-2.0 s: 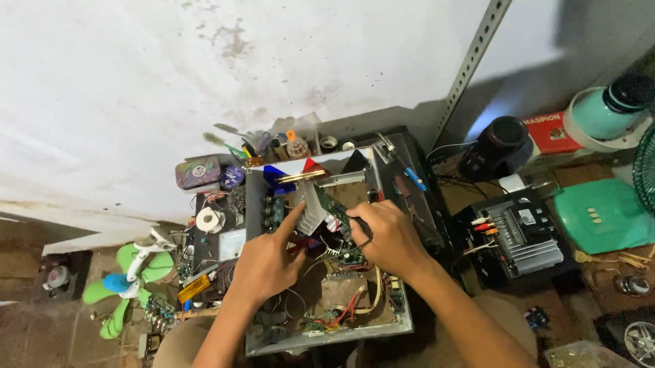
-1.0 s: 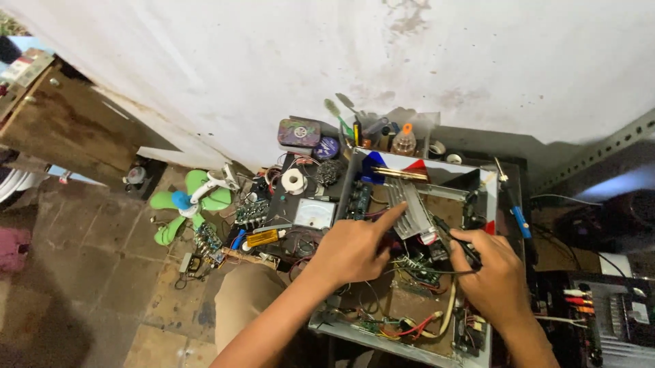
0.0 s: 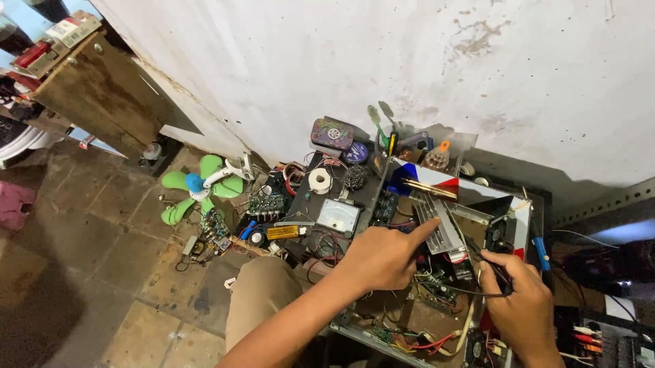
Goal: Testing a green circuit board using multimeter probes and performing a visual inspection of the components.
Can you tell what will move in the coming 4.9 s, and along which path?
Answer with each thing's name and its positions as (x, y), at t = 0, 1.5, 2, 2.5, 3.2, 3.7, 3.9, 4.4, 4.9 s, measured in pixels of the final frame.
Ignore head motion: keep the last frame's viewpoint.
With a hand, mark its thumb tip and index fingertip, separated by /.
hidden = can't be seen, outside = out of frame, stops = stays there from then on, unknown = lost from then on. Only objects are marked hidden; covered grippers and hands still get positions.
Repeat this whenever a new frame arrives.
green circuit board with heatsink: (446, 229) (446, 228) (447, 227) (447, 228) (451, 232) (451, 232) (451, 232) (451, 223) (439, 216)
black multimeter probe: (490, 264) (492, 263) (491, 263) (493, 265) (526, 272) (523, 296) (524, 297) (507, 246) (493, 204)
red multimeter probe: hidden hidden hidden hidden (413, 229) (411, 243) (412, 232) (387, 218) (397, 213)
left hand: (405, 262)/(432, 216) (404, 259)/(430, 212) (404, 257)/(431, 212) (405, 260)/(433, 213) (402, 237)/(411, 206) (407, 251)/(409, 237) (410, 241)/(412, 226) (394, 220)/(398, 228) (409, 227)/(402, 230)
right hand: (484, 272)/(486, 256) (485, 269)/(487, 253) (484, 267)/(486, 253) (484, 268)/(488, 254) (510, 267)/(518, 251) (504, 276)/(498, 269) (507, 277)/(501, 265) (434, 236)/(471, 224) (428, 226)/(466, 232)

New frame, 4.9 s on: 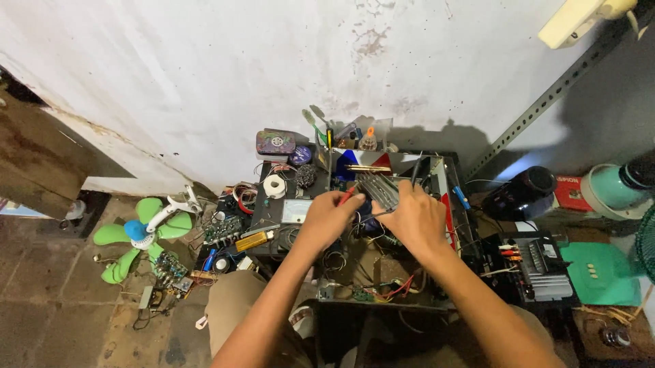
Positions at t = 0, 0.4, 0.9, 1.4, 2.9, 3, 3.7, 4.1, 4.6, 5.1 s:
black multimeter probe: (417, 170) (418, 168) (425, 180) (421, 183) (429, 194) (426, 193) (418, 191) (418, 190) (420, 186) (418, 183)
left hand: (360, 201)/(355, 208) (374, 184)/(361, 195) (380, 182)/(362, 189) (377, 192)/(366, 198) (362, 199)/(352, 202) (363, 199)/(353, 204) stops
right hand: (375, 200)/(403, 197) (378, 205)/(405, 193) (404, 214)/(409, 204) (403, 207)/(407, 213) (398, 214)/(412, 216) (398, 214)/(411, 216) (393, 211)/(399, 214) (393, 212)/(399, 212) (396, 210)/(398, 209) (398, 211)/(397, 205)

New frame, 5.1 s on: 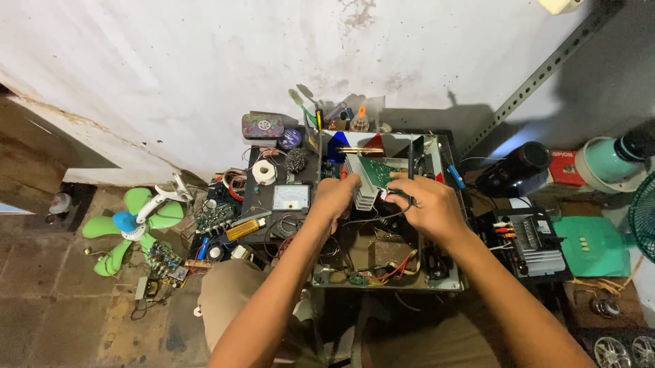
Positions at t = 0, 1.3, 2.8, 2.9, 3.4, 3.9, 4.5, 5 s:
black multimeter probe: (411, 163) (427, 169) (409, 185) (409, 185) (424, 166) (437, 156) (461, 186) hidden
left hand: (357, 184)/(348, 191) (359, 179)/(354, 190) (372, 170)/(346, 181) (370, 179)/(345, 184) (359, 183)/(343, 186) (363, 188)/(339, 181) (352, 183)/(335, 186) (355, 175)/(343, 193)
right hand: (392, 194)/(390, 187) (409, 191)/(410, 191) (398, 192)/(397, 198) (397, 193)/(396, 200) (410, 187)/(420, 178) (404, 186)/(407, 169) (431, 210)/(422, 196) (402, 267)/(403, 257)

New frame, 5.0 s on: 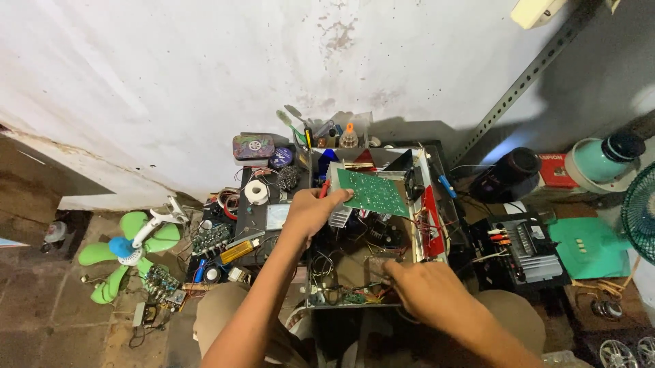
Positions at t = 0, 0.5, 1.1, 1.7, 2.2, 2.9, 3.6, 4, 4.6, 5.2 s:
green circuit board with heatsink: (368, 193) (371, 189) (369, 174) (376, 156) (382, 163) (381, 158) (376, 156) stops
red multimeter probe: (323, 190) (326, 183) (347, 207) (371, 233) (339, 253) stops
left hand: (346, 193)/(335, 210) (348, 191)/(333, 195) (327, 179)/(327, 190) (362, 242)/(357, 243) (364, 188)/(362, 133) (373, 155)/(362, 148) (367, 148)/(355, 148) (367, 145)/(355, 148) (369, 144)/(356, 149) (358, 144)/(356, 148)
right hand: (397, 282)/(398, 272) (393, 229)/(393, 165) (388, 194)/(370, 158) (406, 156)/(388, 155) (399, 158)/(386, 159) (435, 115)/(382, 155) (422, 104)/(385, 155) (426, 112)/(413, 159) (404, 147)/(395, 160) (405, 149)/(402, 168)

